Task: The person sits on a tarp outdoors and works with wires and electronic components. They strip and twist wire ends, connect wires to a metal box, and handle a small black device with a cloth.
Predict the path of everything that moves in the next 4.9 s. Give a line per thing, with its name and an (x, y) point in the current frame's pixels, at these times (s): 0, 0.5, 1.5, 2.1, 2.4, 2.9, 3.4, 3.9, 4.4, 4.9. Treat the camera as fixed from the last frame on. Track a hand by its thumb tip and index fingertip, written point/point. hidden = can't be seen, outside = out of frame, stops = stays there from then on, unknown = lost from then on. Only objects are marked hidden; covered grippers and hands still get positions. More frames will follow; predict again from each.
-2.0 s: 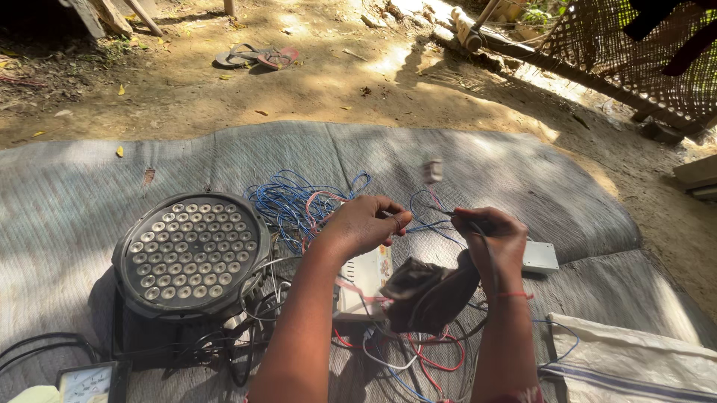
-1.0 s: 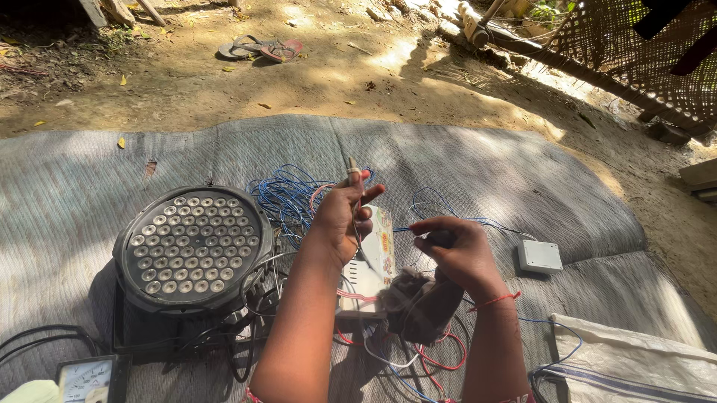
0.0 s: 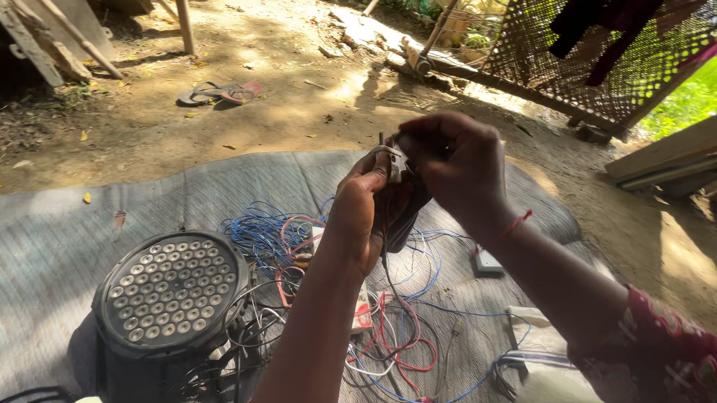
black power cord with white two-pin plug: (394, 166) (397, 198) (387, 204) (391, 199) (391, 200) (412, 198) (410, 195) (407, 203) (405, 200) (413, 207)
dark cloth rag: (408, 213) (407, 266) (401, 265) (403, 275) (412, 266) (417, 261) (419, 263) (422, 263) (410, 269) (412, 260)
left hand: (382, 167)/(400, 149) (384, 175)/(407, 184) (368, 183)/(399, 181) (389, 191)/(403, 182) (370, 178)/(397, 163) (393, 186)/(413, 170) (410, 192)/(417, 165) (414, 200)/(411, 181) (404, 189)/(406, 184) (400, 181)/(429, 184)
right hand: (406, 141)/(404, 128) (408, 190)/(409, 179) (392, 194)/(395, 189) (404, 186)/(406, 179) (409, 188)/(408, 182) (423, 174)/(425, 168) (419, 178)/(415, 181) (419, 195)/(415, 189) (427, 179)/(425, 176) (417, 186)/(416, 183)

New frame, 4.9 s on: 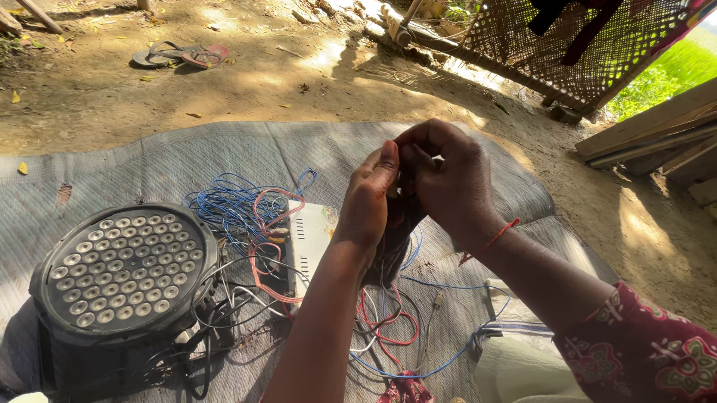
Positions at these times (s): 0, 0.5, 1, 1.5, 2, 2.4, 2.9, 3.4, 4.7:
black power cord with white two-pin plug: (398, 174) (375, 179) (384, 180) (351, 165) (332, 177) (323, 176) (324, 172) (363, 158) (300, 143)
dark cloth rag: (395, 229) (385, 235) (400, 249) (376, 238) (364, 271) (361, 263) (356, 301) (358, 282) (373, 291)
left hand: (385, 144)/(415, 149) (354, 133)/(394, 138) (367, 139)/(399, 149) (338, 128)/(353, 135) (305, 113)/(310, 126) (264, 119)/(278, 125) (234, 124)/(262, 138) (315, 124)/(328, 128) (313, 135)/(334, 134)
right hand: (403, 150)/(402, 146) (380, 167)/(384, 158) (389, 157)/(391, 150) (373, 174)/(372, 168) (353, 206)/(356, 196) (351, 213)/(351, 207) (335, 255)/(326, 271) (357, 212)/(348, 224) (369, 204)/(377, 230)

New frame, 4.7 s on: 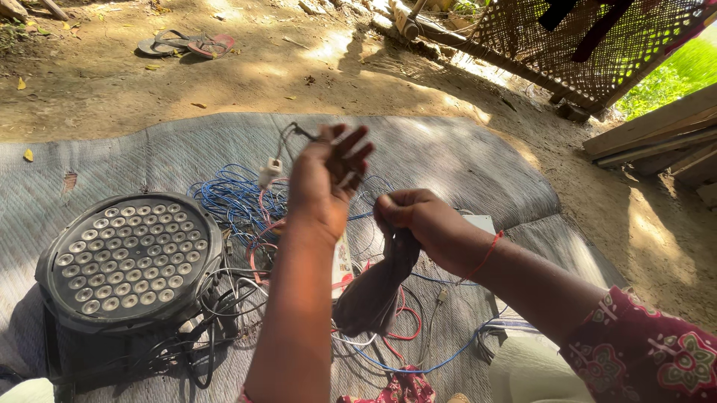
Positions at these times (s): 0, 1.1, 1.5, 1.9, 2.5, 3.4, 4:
black power cord with white two-pin plug: (308, 135) (313, 144) (377, 152) (324, 147) (363, 153) (353, 143) (295, 128)
dark cloth rag: (379, 285) (389, 292) (406, 254) (389, 291) (406, 242) (397, 250) (378, 303)
left hand: (322, 127)/(343, 127) (315, 140)/(330, 135) (400, 153)/(427, 165) (333, 144)/(346, 145) (391, 161)/(421, 168) (382, 155)/(415, 166) (319, 138)/(333, 134)
right hand: (376, 198)/(383, 225) (382, 211)/(388, 235) (410, 175)/(395, 185) (379, 204)/(388, 233) (403, 176)/(393, 188) (396, 176)/(384, 190) (363, 230)/(369, 251)

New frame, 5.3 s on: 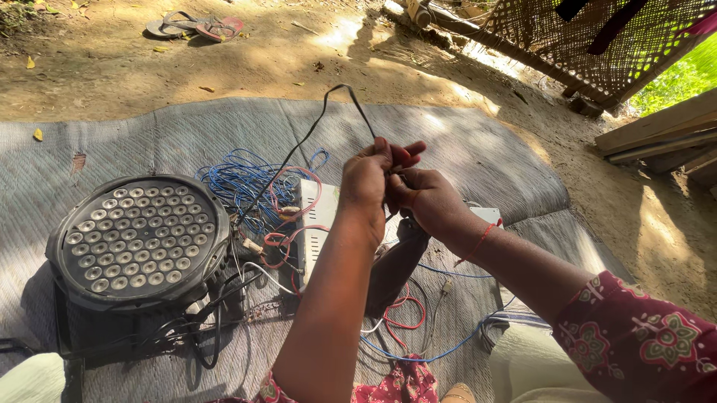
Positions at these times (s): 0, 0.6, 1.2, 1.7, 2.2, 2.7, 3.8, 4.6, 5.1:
black power cord with white two-pin plug: (361, 112) (344, 108) (318, 109) (318, 110) (306, 103) (333, 112) (343, 120) (348, 128) (353, 126)
dark cloth rag: (395, 266) (381, 288) (378, 279) (382, 285) (382, 286) (398, 213) (397, 217) (397, 222) (401, 212)
left hand: (389, 149)/(404, 156) (358, 126)/(376, 134) (322, 117)/(348, 129) (324, 115)/(349, 130) (311, 106)/(338, 119) (344, 124)/(365, 136) (352, 131)/(372, 146) (359, 137)/(378, 150) (363, 138)/(383, 149)
right hand: (387, 180)/(384, 197) (367, 223)/(364, 230) (377, 193)/(370, 218) (373, 200)/(374, 231) (372, 208)/(365, 229) (395, 146)/(390, 151) (383, 164)/(385, 146) (387, 161)/(393, 153) (387, 167)/(393, 161)

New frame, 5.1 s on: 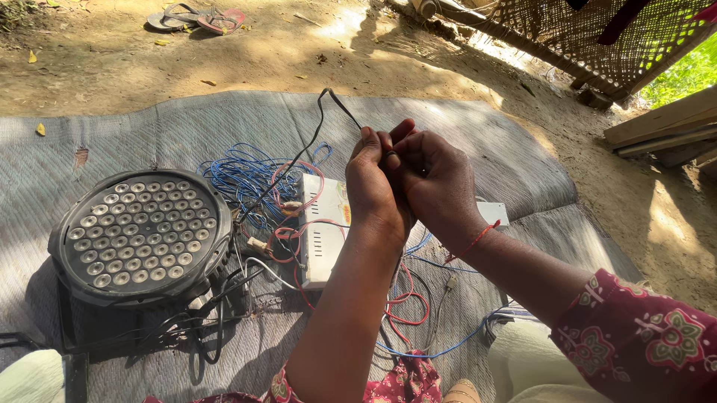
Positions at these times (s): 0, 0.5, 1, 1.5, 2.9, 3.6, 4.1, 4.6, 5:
black power cord with white two-pin plug: (353, 120) (351, 121) (352, 122) (356, 121) (336, 120) (307, 113) (326, 111) (356, 113) (353, 116)
dark cloth rag: (402, 207) (402, 210) (401, 224) (397, 219) (384, 238) (374, 256) (384, 224) (391, 224) (384, 249)
left hand: (363, 132)/(384, 143) (359, 134)/(381, 146) (364, 132)/(381, 145) (372, 133)/(388, 138) (351, 127)/(364, 135) (318, 115)/(329, 126) (341, 120)/(355, 131) (366, 126)/(382, 136) (364, 129)/(387, 137)
right hand: (388, 161)/(394, 155) (386, 165)/(390, 160) (380, 173)/(383, 167) (384, 170)/(384, 169) (380, 180)/(379, 186) (373, 195)/(377, 202) (392, 164)/(390, 165) (380, 171)/(380, 171) (372, 188)/(374, 185)

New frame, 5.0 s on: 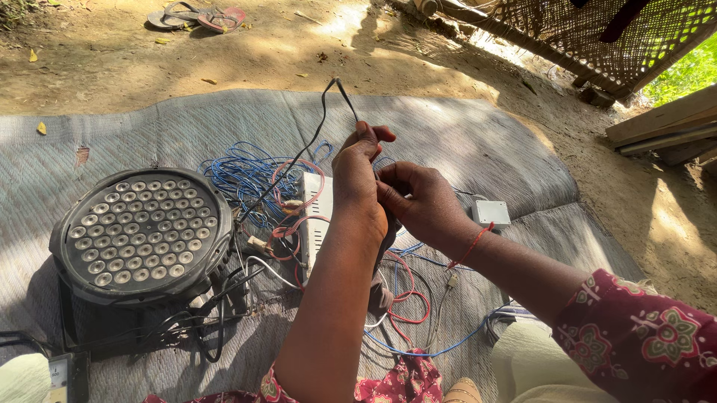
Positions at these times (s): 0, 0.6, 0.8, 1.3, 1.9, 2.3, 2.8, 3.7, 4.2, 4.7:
black power cord with white two-pin plug: (354, 114) (379, 112) (372, 110) (357, 105) (376, 114) (366, 106) (375, 116) stops
dark cloth rag: (384, 249) (391, 235) (384, 238) (374, 241) (377, 246) (371, 263) stops
left hand: (365, 127)/(388, 136) (388, 118)/(419, 129) (380, 117)/(410, 130) (364, 108)/(393, 121) (390, 122)/(421, 135) (377, 110)/(413, 123) (390, 112)/(415, 134) (383, 123)/(405, 145) (387, 117)/(410, 144) (390, 119)/(410, 142)
right hand: (373, 187)/(374, 184) (392, 163)/(384, 159) (385, 169)/(375, 169) (373, 180)/(376, 194) (379, 181)/(372, 188) (369, 210)/(375, 218) (371, 205)/(375, 207) (372, 203)/(372, 201) (373, 207)/(371, 199) (376, 216)/(375, 213)

